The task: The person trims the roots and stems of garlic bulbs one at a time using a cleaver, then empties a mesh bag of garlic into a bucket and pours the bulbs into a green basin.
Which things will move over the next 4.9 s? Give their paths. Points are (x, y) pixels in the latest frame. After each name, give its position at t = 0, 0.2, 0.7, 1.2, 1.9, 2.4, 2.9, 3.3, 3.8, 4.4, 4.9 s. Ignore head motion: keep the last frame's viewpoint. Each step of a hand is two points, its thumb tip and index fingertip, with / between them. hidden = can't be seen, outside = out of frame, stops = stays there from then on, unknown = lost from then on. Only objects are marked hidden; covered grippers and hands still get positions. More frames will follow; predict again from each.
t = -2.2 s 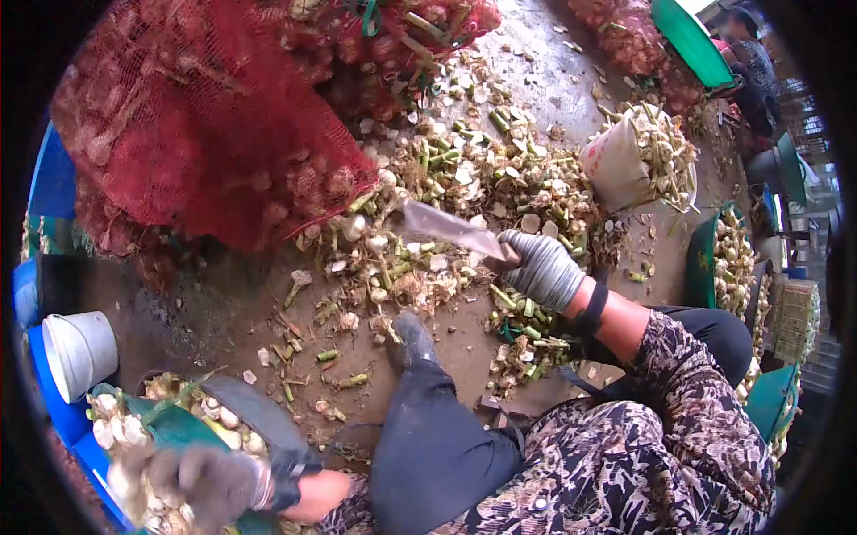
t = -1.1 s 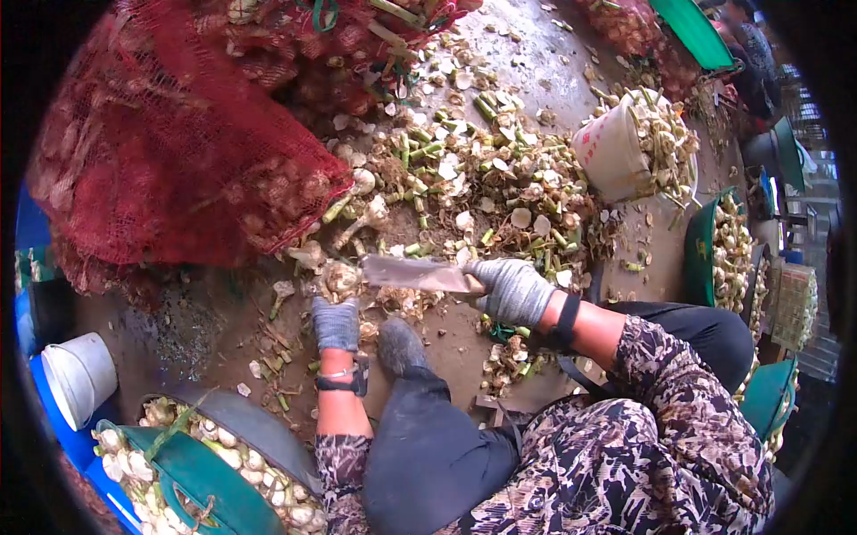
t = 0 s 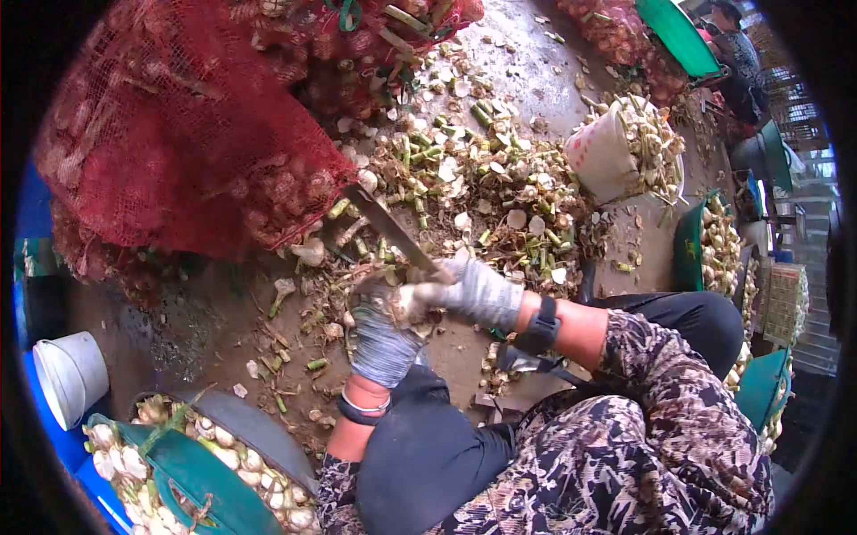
steel cleaver: (392, 231) (399, 218) (415, 263) (427, 264) (476, 182) (448, 223) (422, 260) (405, 304) (480, 228) (376, 312) (443, 252)
long-stemmed garlic bulb: (376, 212) (376, 212) (376, 212) (376, 212) (376, 212) (372, 214) (400, 248) (396, 273) (389, 296) (395, 278) (113, 466)
left hand: (425, 306)/(407, 272) (372, 304)/(358, 276) (333, 307)/(330, 291) (349, 323)/(335, 304) (435, 283)/(427, 248) (380, 234)/(370, 206) (405, 267)/(404, 246) (408, 302)/(406, 275) (430, 312)/(392, 270) (403, 300)/(400, 283) (137, 474)/(119, 465)
right hand: (414, 290)/(424, 291) (407, 296)/(412, 273) (465, 281)/(467, 269) (461, 292)/(470, 280) (494, 247)/(488, 206) (668, 114)/(674, 105) (481, 265)/(482, 255) (476, 288)/(466, 279) (473, 248)/(472, 239) (440, 322)/(431, 277) (480, 279)/(474, 264)

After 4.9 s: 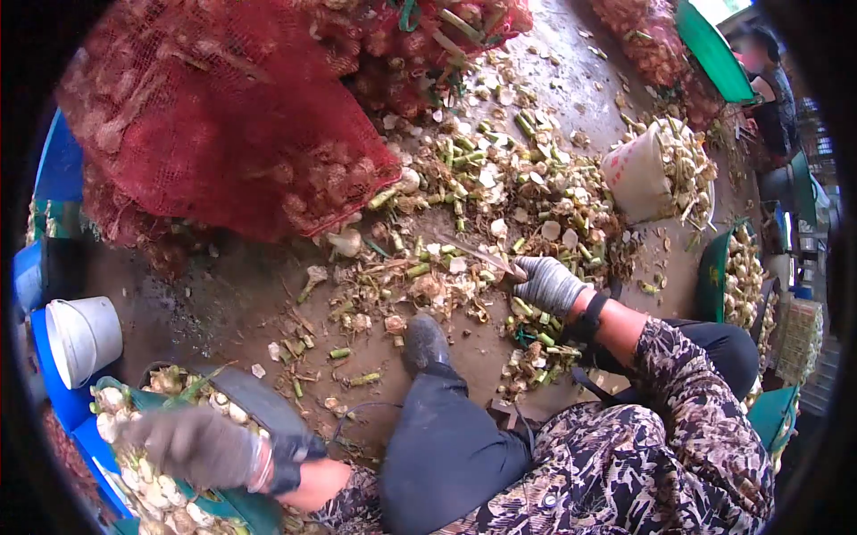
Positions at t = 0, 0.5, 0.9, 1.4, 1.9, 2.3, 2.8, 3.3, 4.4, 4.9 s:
steel cleaver: (479, 255) (466, 254) (412, 321) (419, 253) (443, 246) (418, 332) (449, 256) (473, 255) (462, 241) (467, 196)
red mesh bag: (214, 118) (214, 118) (214, 118) (214, 118) (214, 118) (214, 118) (214, 118) (214, 118) (183, 59) (182, 69)
white garlic bulb: (345, 242) (346, 247) (425, 281) (443, 322) (410, 290) (418, 295) (407, 323) hidden hidden hidden
left hand: (149, 441)/(131, 430) (339, 231)/(338, 239) (429, 314)/(430, 305) (465, 324)/(456, 293) (417, 308)/(413, 279) (424, 325)/(422, 304) (435, 338)/(428, 313) (252, 349)/(241, 330) (181, 181)/(178, 187) (253, 306)/(265, 311)
right hand: (513, 285)/(509, 270) (504, 284)/(501, 267) (480, 320)/(475, 303) (453, 294)/(464, 270) (467, 286)/(467, 268) (492, 310)/(486, 303) (505, 270)/(500, 265) (508, 274)/(516, 265) (495, 267)/(496, 249) (491, 235)/(496, 226)

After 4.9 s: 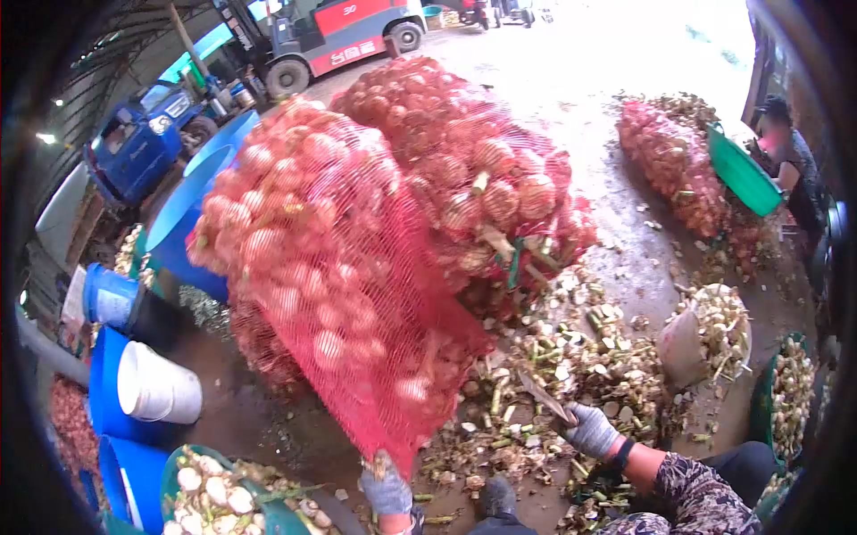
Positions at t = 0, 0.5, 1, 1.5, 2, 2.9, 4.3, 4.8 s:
steel cleaver: (542, 396) (509, 126) (450, 86) hidden hidden (678, 276) hidden (668, 533)
red mesh bag: (341, 267) (329, 247) (328, 234) (338, 245) (342, 294) outside outside (474, 444)
left hand: (380, 452)/(386, 456) (273, 368)/(237, 353) (230, 167)/(222, 167) (205, 210)/(209, 204) unknown
right hand: (556, 422)/(561, 416) (531, 146)/(526, 144) (473, 124)/(488, 126) (479, 124)/(487, 118) unknown

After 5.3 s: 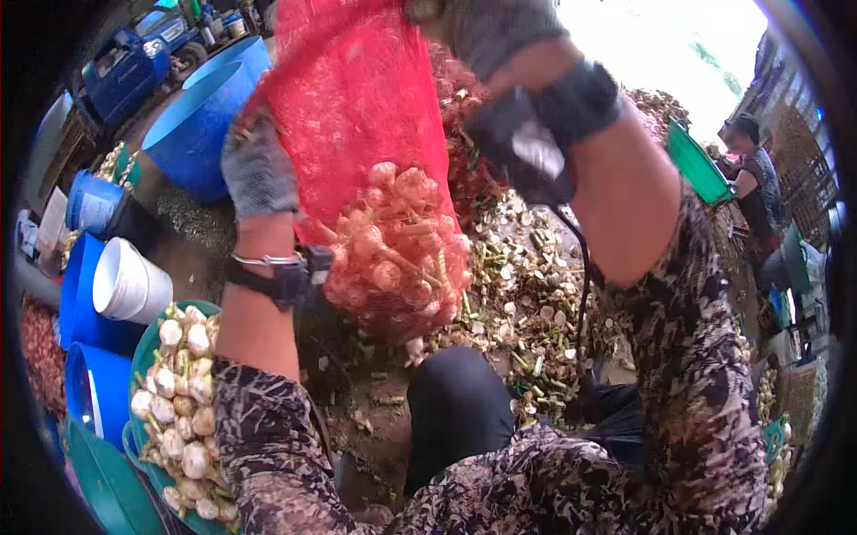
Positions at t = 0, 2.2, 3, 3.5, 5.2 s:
steel cleaver: hidden hidden (709, 260) (650, 351) hidden
red mesh bag: (375, 181) (517, 53) (497, 206) (545, 260) (634, 345)
left hand: (271, 119)/(262, 100) (362, 57)/(360, 49) (447, 121)/(466, 116) (535, 194)/(536, 192) (526, 234)/(516, 211)

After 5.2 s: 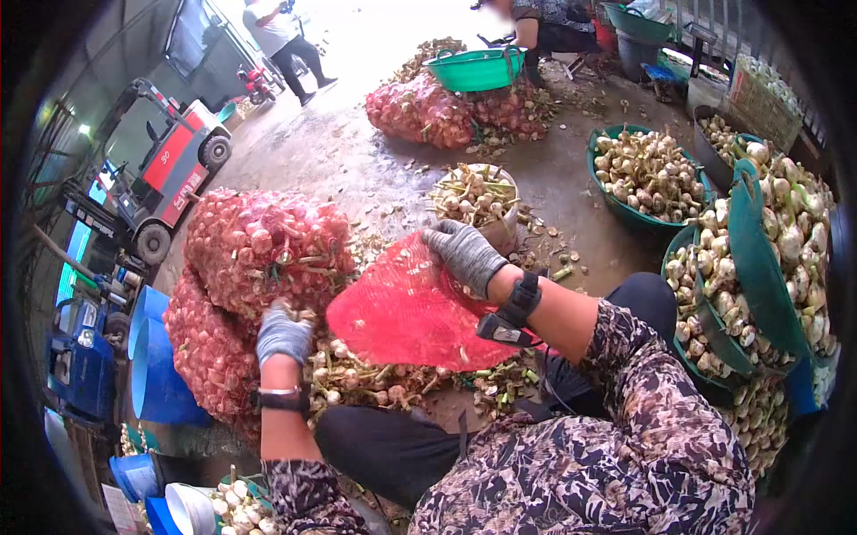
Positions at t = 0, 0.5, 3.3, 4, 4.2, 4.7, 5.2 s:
red mesh bag: (408, 314) (424, 325) (422, 162) (422, 162) (426, 166) (432, 170) (415, 151)
white bucket with red lettering: (478, 209) (478, 209) (478, 209) (478, 209) (478, 209) (480, 214) (463, 186)
left hand: (302, 311)/(289, 303) (379, 288)/(379, 286) (407, 191)/(416, 186) (395, 181)/(410, 178) (414, 196)/(418, 197) (425, 217)/(435, 216) (399, 190)/(409, 184)
right hand: (422, 230)/(422, 242) (416, 221)/(408, 231) (486, 136)/(480, 138) (487, 148)/(482, 152) (504, 158)/(494, 163) (514, 177)/(508, 175) (481, 136)/(479, 136)

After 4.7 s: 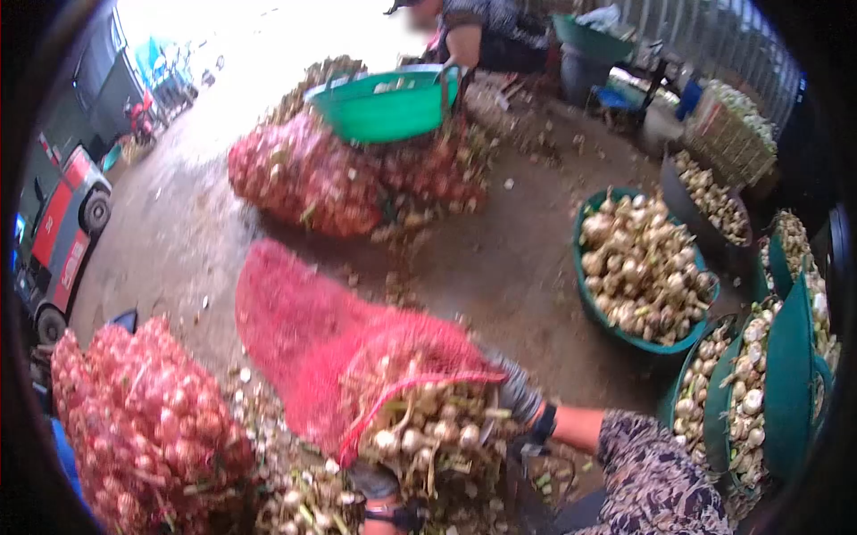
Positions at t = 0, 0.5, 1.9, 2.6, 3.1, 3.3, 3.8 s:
red mesh bag: (328, 348) (288, 314) (268, 335) (289, 349) (284, 347) (283, 350) (272, 379)
white bucket with red lettering: (426, 408) (385, 363) (367, 390) (374, 417) (377, 427) (386, 441) (399, 500)
left hand: (340, 444)/(350, 415) (279, 382)/(292, 357) (311, 421)/(304, 415) (304, 430)/(302, 423) (298, 429)/(317, 433) (338, 438)/(317, 434) (314, 476)/(326, 459)
right hand: (488, 354)/(471, 340) (420, 280)/(414, 276) (358, 302)/(361, 306) (389, 330)/(386, 329) (363, 348)/(364, 356) (366, 362)/(385, 368) (377, 385)/(392, 387)

